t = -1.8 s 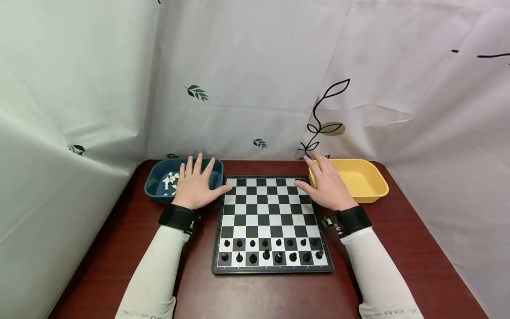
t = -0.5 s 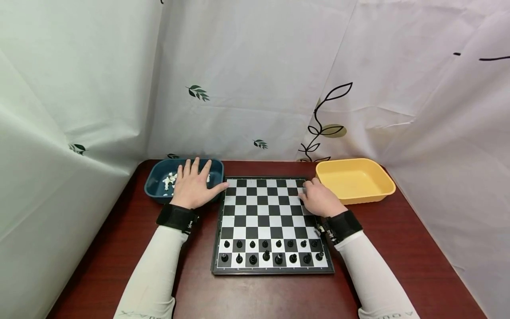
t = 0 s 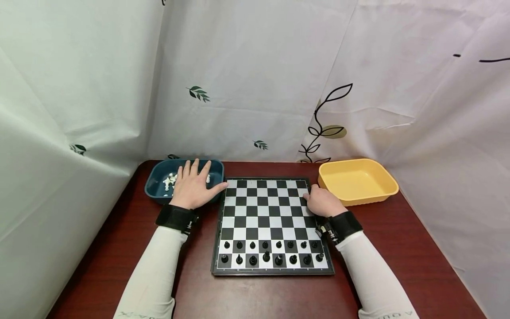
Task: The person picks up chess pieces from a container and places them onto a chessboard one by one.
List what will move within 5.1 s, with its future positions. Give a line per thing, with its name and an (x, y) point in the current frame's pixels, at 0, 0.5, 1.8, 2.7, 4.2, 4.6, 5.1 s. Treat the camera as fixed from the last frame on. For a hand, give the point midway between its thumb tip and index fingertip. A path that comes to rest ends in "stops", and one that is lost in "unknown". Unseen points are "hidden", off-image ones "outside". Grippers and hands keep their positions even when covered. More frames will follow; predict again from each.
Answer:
left hand: (216, 173) (208, 172) (186, 183) (176, 183) (175, 199) (170, 200) (173, 190)

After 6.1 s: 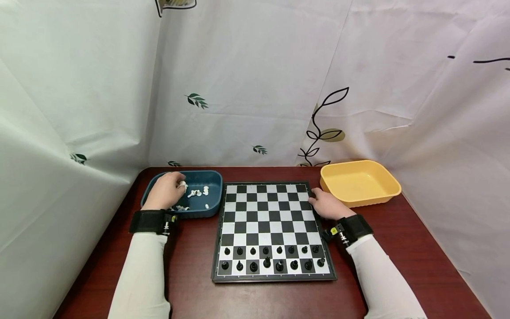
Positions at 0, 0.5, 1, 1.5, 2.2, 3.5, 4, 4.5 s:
tall white chess piece: (182, 184) (184, 182) (185, 180) (195, 180) (218, 181) (247, 186) (255, 188) (259, 188)
left hand: (183, 183) (184, 181) (185, 179) (194, 180) (222, 178) (251, 182) (259, 184) (263, 185)

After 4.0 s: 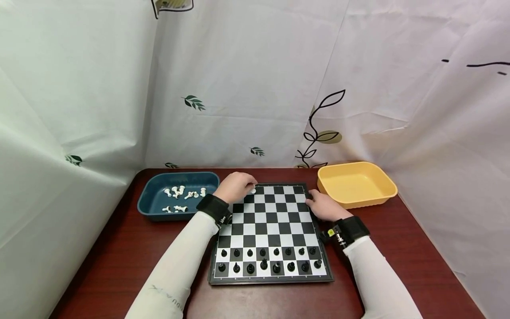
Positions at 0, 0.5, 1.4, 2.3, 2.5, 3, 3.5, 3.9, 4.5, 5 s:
left hand: (257, 186) (261, 186) (262, 186) (242, 173) (227, 169) (193, 170) (178, 176) (175, 184) (177, 195) (173, 194)

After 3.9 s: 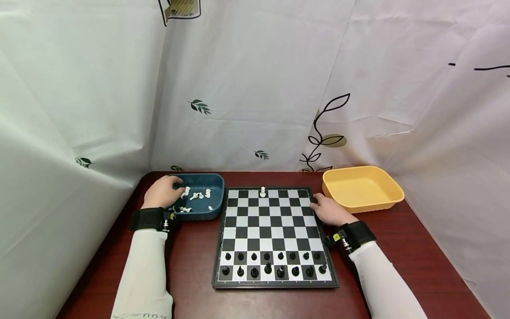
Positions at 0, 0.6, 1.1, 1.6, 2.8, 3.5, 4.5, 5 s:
white chess rook: hidden hidden hidden hidden (182, 189) (187, 185) (221, 181) (243, 181)
left hand: (180, 186) (182, 197) (178, 197) (178, 198) (180, 185) (185, 181) (221, 180) (245, 180)

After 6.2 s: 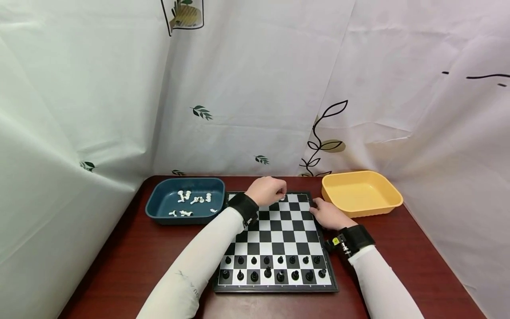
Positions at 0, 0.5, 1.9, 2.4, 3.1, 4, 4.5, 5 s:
white chess rook: (283, 197) (294, 198) (300, 198) stops
left hand: (286, 197) (296, 199) (304, 199) (305, 196) (304, 193) (253, 167) (222, 172) (209, 185)

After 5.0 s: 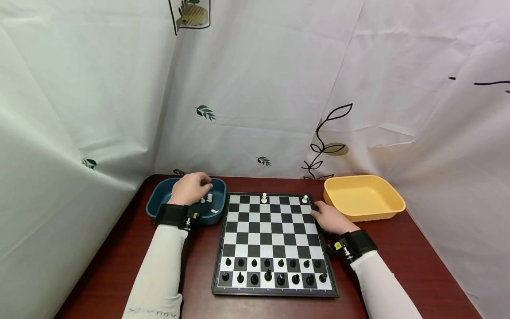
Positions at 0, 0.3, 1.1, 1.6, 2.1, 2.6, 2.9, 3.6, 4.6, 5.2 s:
small white chess piece: (202, 200) (202, 200) (203, 199) (204, 200) (206, 201) (208, 198) (210, 195) (215, 190) (245, 187) (273, 195)
left hand: (211, 185) (203, 189) (204, 198) (203, 198) (205, 202) (208, 199) (209, 194) (215, 189) (247, 187) (277, 196)

